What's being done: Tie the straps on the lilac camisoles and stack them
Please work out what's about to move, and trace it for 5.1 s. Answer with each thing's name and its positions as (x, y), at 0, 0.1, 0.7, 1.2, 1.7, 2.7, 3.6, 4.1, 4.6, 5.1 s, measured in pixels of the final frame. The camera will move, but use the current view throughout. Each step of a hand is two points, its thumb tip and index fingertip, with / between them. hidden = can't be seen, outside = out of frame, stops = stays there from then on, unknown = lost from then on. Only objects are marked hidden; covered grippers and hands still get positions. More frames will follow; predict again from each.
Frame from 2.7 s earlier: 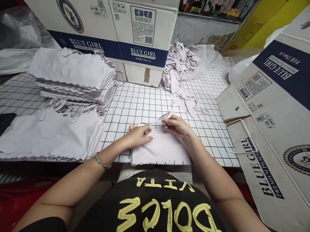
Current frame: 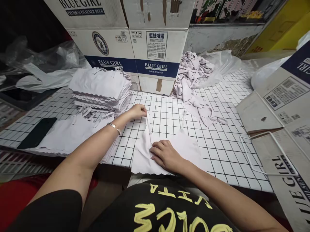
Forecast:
left hand: (148, 115)/(146, 114) (147, 124)/(143, 121) (188, 170)/(193, 150) (202, 175)/(202, 157) (189, 130)/(198, 137) (177, 150)/(173, 146) (175, 148)/(173, 147) (178, 148)/(176, 148) stops
right hand: (152, 159)/(149, 152) (155, 159)/(152, 152) (183, 115)/(189, 114) (200, 94)/(200, 95) (200, 154)/(195, 151) (195, 137)/(191, 138) (184, 138)/(184, 136) (183, 141)/(183, 139) (183, 144)/(181, 144) (182, 146)/(181, 146)

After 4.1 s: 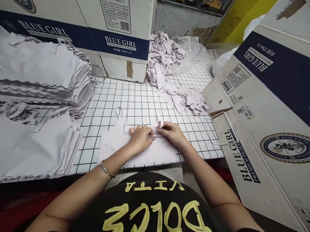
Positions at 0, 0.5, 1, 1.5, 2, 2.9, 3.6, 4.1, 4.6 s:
lilac camisole: (139, 147) (139, 146) (137, 148) (137, 148) (135, 148) (132, 149) outside outside outside
lilac camisole: (174, 99) (174, 99) (174, 99) (174, 99) (174, 99) (174, 99) (174, 99) (174, 99) (184, 97)
left hand: (155, 137)/(153, 137) (156, 136)/(154, 139) (155, 137)/(153, 139) (155, 136)/(152, 138) (155, 137)/(152, 139) (109, 149)/(100, 151) outside outside (126, 89)/(122, 89)
right hand: (158, 130)/(158, 128) (159, 133)/(157, 133) (158, 135)/(157, 135) (157, 134)/(157, 135) (157, 135)/(157, 136) (170, 147)/(177, 147) (82, 66)/(83, 64) (44, 166)/(45, 164) (184, 96)/(185, 97)

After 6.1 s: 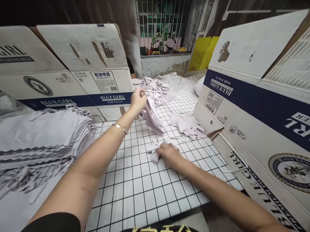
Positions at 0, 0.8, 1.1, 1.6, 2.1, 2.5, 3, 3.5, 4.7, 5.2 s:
lilac camisole: (159, 151) (137, 146) (132, 149) (123, 145) (111, 162) (149, 164) (159, 144) (147, 187) (110, 204) (173, 130)
lilac camisole: (153, 116) (148, 111) (146, 109) stops
left hand: (145, 97)/(146, 94) (136, 116)/(134, 115) (115, 130)/(116, 127) (99, 122)/(104, 119) (95, 127)/(102, 124) (130, 149)/(133, 142) (134, 132)/(136, 133) (127, 166)/(124, 165) (168, 185)/(141, 152) (131, 109)/(133, 102)
right hand: (162, 152)/(158, 151) (150, 93)/(148, 91) (184, 103)/(185, 104) (155, 124)/(153, 124) (138, 133)/(137, 130) (176, 146)/(175, 143) (195, 139)/(194, 137) (177, 160)/(181, 159) (139, 95)/(139, 90) (188, 77)/(186, 76)

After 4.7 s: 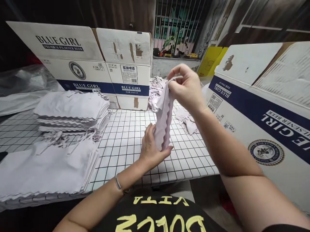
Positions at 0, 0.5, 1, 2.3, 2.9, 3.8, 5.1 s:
lilac camisole: (164, 116) (181, 114) (194, 95) (160, 156) (162, 155) (160, 154) (157, 156)
left hand: (173, 150)/(156, 126) (156, 93)/(155, 90) (180, 115)/(177, 117) (144, 135)/(138, 135) (146, 119)/(145, 120) (148, 108)/(150, 101) (152, 151)/(152, 151)
right hand: (167, 82)/(167, 79) (197, 77)/(196, 76) (216, 57)/(209, 59) (151, 179)/(144, 160) (151, 172)/(143, 162) (156, 114)/(155, 119) (153, 134)/(155, 134)

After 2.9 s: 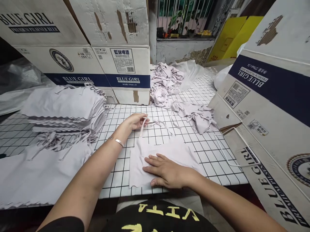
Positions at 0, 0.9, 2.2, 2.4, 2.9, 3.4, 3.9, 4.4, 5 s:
lilac camisole: (165, 162) (163, 161) (159, 163) (158, 165) stops
left hand: (147, 116)/(146, 117) (148, 104)/(150, 96) (154, 155)/(153, 154) (155, 154)/(154, 154) (155, 154)/(153, 156) stops
right hand: (151, 187)/(142, 170) (158, 112)/(158, 117) (155, 137)/(157, 136) (154, 144)/(156, 145) (156, 150)/(160, 152) stops

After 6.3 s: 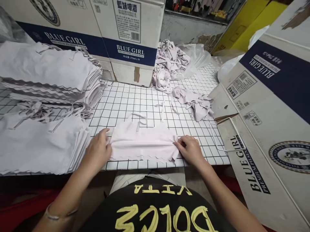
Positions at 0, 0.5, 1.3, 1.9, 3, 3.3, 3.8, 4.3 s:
left hand: (114, 141)/(112, 128) (166, 175)/(173, 152) (166, 118)/(174, 122) (169, 128)/(161, 129) (166, 138)/(164, 140) stops
right hand: (176, 143)/(180, 147) (160, 108)/(165, 106) (181, 130)/(183, 118) (177, 123)/(174, 122) (170, 135)/(172, 138) (169, 136)/(171, 138) (170, 136)/(173, 138) (167, 136)/(169, 138)

